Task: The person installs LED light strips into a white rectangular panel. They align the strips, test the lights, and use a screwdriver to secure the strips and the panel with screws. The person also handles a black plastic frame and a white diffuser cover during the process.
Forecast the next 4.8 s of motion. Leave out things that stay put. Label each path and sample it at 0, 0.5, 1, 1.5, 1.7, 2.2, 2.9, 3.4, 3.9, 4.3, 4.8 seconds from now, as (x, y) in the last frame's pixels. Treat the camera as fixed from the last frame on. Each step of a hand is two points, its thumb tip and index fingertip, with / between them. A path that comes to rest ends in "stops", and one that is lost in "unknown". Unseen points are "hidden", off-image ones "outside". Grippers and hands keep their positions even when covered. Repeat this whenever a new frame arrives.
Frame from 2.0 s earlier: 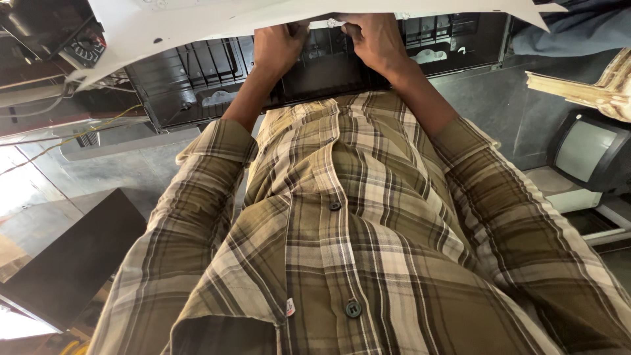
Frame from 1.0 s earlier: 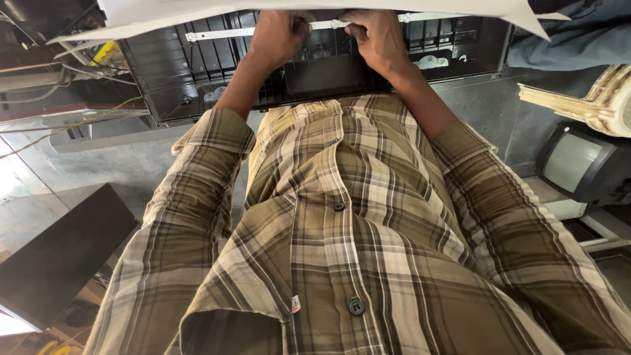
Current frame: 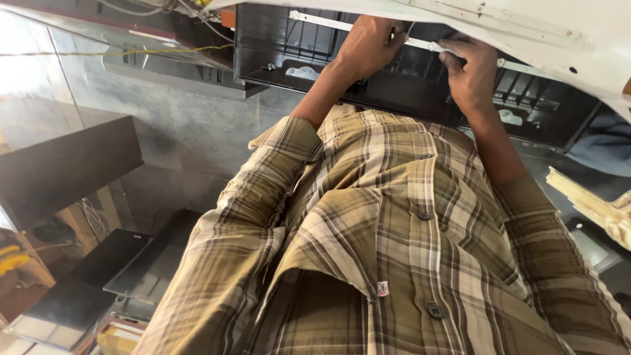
white reflector sheet with holes: (483, 18) (483, 18) (483, 18) (483, 18) (483, 18) (506, 23) (501, 27) (486, 32) stops
white LED strip: (424, 44) (409, 43) (431, 50) hidden hidden hidden hidden hidden hidden hidden hidden
left hand: (402, 37)/(397, 35) (362, 47)/(358, 36) (357, 54)/(356, 38) (356, 59)/(356, 43) (354, 70)/(355, 37) (514, 50)/(544, 9) (498, 60)/(530, 16) (474, 129)/(487, 119) (397, 70)/(378, 40) (399, 71)/(380, 40) (381, 76)/(367, 64)
right hand: (440, 58)/(439, 44) (437, 58)/(433, 41) (438, 56)/(434, 45) (439, 50)/(438, 43) (426, 46)/(424, 40) (470, 51)/(468, 46) (463, 56)/(465, 50) (464, 60)/(468, 52) (461, 61)/(464, 59) (461, 59)/(465, 53) (452, 67)/(458, 60)

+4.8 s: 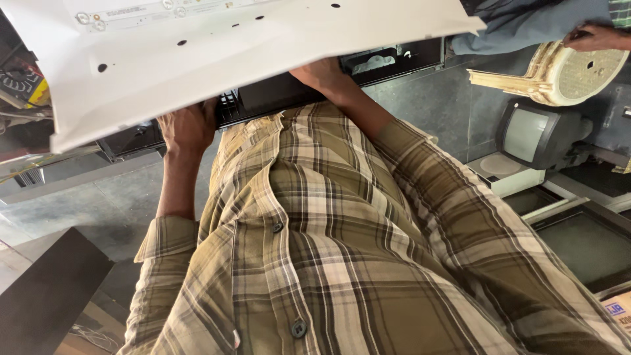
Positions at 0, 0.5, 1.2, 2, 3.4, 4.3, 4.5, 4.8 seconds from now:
white reflector sheet with holes: (246, 35) (244, 45) (241, 44) (236, 44) (222, 44) (228, 38) (224, 34) (216, 27)
left hand: (213, 98)/(198, 92) (210, 109)/(208, 106) (204, 111)/(196, 107) (247, 50)/(243, 33) (295, 51)/(299, 17) (254, 66)/(242, 34) (250, 63)/(239, 28) (223, 72)/(202, 35)
right hand: (286, 50)/(289, 42) (359, 91)/(353, 96) (396, 9)/(394, 3) (375, 10)/outside (317, 14)/(321, 9) (264, 37)/(255, 31) (257, 30)/(247, 26) (238, 50)/(225, 36)

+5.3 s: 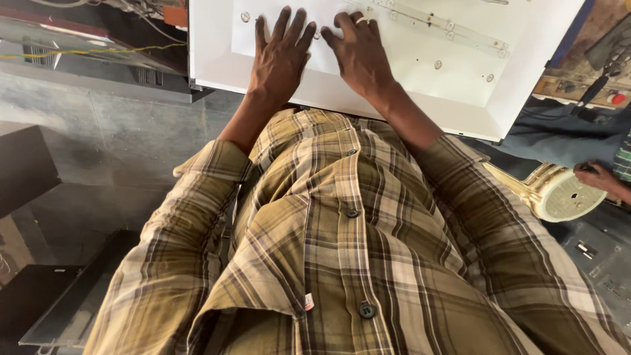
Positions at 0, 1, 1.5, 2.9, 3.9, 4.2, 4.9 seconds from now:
white reflector sheet with holes: (375, 39) (377, 35) (384, 37) (373, 24) (387, 10) stops
left hand: (306, 54)/(311, 24) (278, 67)/(272, 32) (257, 9)/outside (222, 57)/(216, 53) (316, 77)/(319, 36) (336, 63)/(340, 29) outside
right hand: (338, 46)/(328, 31) (312, 55)/(305, 40) (287, 38)/(273, 18) (348, 120)/(357, 90) (434, 44)/(436, 29) outside (562, 73)/(574, 60)

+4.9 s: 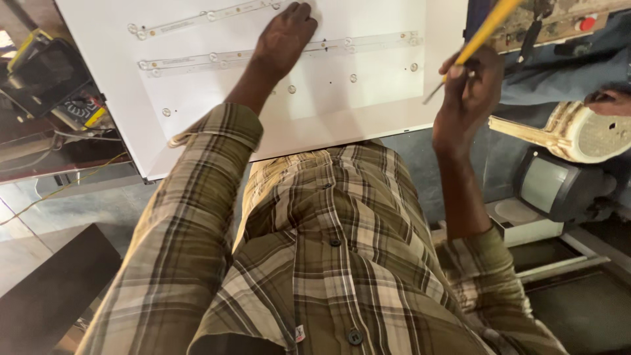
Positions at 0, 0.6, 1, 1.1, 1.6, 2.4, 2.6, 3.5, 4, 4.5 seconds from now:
green and yellow screwdriver: (488, 28) (467, 132) (470, 151) (470, 154) (469, 155) (409, 124) (424, 114) (419, 74) (416, 70) (435, 78)
small black screw: hidden hidden hidden hidden (340, 82) (314, 70) (329, 58) (357, 51) (358, 60) (378, 63)
left hand: (303, 33)/(306, 31) (319, 72)/(319, 73) (329, 78)/(336, 75) (330, 78)/(339, 76) (333, 74)/(336, 84) (307, 72)/(318, 70) (322, 81)/(328, 76) (296, 72)/(298, 70) (297, 79)/(299, 76) (277, 95)/(275, 98)
right hand: (450, 64)/(460, 48) (432, 112)/(433, 104) (428, 124)/(427, 114) (428, 125)/(426, 115) (429, 127)/(426, 117) (394, 101)/(399, 92) (403, 89)/(409, 80) (396, 61)/(401, 58) (389, 65)/(401, 47) (407, 61)/(420, 54)

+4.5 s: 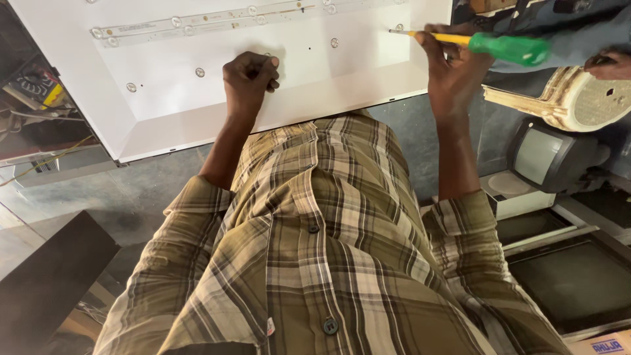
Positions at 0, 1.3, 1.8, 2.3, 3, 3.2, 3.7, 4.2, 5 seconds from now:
green and yellow screwdriver: (465, 40) (481, 38) (477, 43) (439, 82) (409, 81) (394, 76) (380, 62) (364, 67) (365, 61)
small black screw: (389, 31) (396, 39) (392, 39) (377, 41) (377, 41) (377, 41) hidden hidden hidden
small black screw: hidden hidden hidden (315, 58) (302, 51) (306, 49) (305, 50) (301, 51) (294, 53)
left hand: (276, 61)/(274, 65) (277, 56)/(279, 65) (304, 54)/(307, 61) (306, 51)/(312, 57) (297, 49)/(320, 59) (295, 51)/(317, 62) (309, 62)/(311, 48) (330, 61)/(339, 44) (315, 8)/outside
right hand: (423, 28)/(437, 21) (433, 29)/(438, 32) (432, 30)/(436, 32) (373, 65)/(382, 59) (353, 63)/(360, 58) (345, 63)/(351, 57) (333, 57)/(337, 50) (328, 67)/(331, 46) (329, 57)/(332, 50)

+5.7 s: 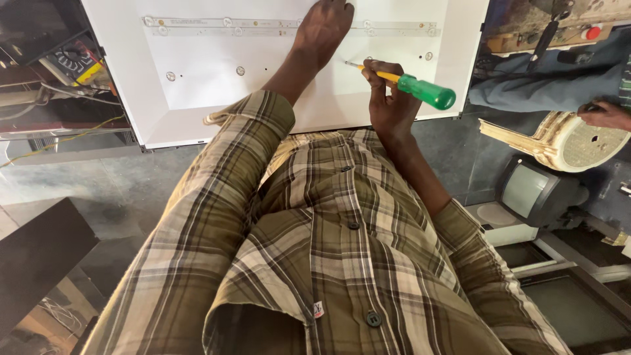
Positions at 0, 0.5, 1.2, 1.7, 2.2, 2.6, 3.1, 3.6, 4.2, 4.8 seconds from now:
green and yellow screwdriver: (397, 80) (402, 84) (336, 64) (305, 69) (281, 69) (263, 54) (245, 52) (243, 46) (234, 55) (203, 64)
small black screw: hidden hidden (239, 69) (230, 72) (225, 70) (220, 76) (191, 86) (154, 90) (169, 85) (152, 95)
left hand: (334, 24)/(341, 12) (262, 56)/(260, 56) (229, 72)/(235, 66) (218, 73)/(221, 67) (213, 68)/(219, 62) (208, 70)/(212, 67) (203, 70)/(205, 67) (172, 77)/(175, 77) (166, 79)/(158, 97) (156, 80)/(155, 95)
right hand: (367, 68)/(371, 63) (337, 73)/(344, 64) (270, 74)/(280, 61) (243, 78)/(254, 65) (224, 79)/(238, 65) (210, 74)/(226, 61) (198, 75)/(214, 60) (194, 67)/(207, 50) (196, 72)/(201, 63) (173, 87)/(173, 67)

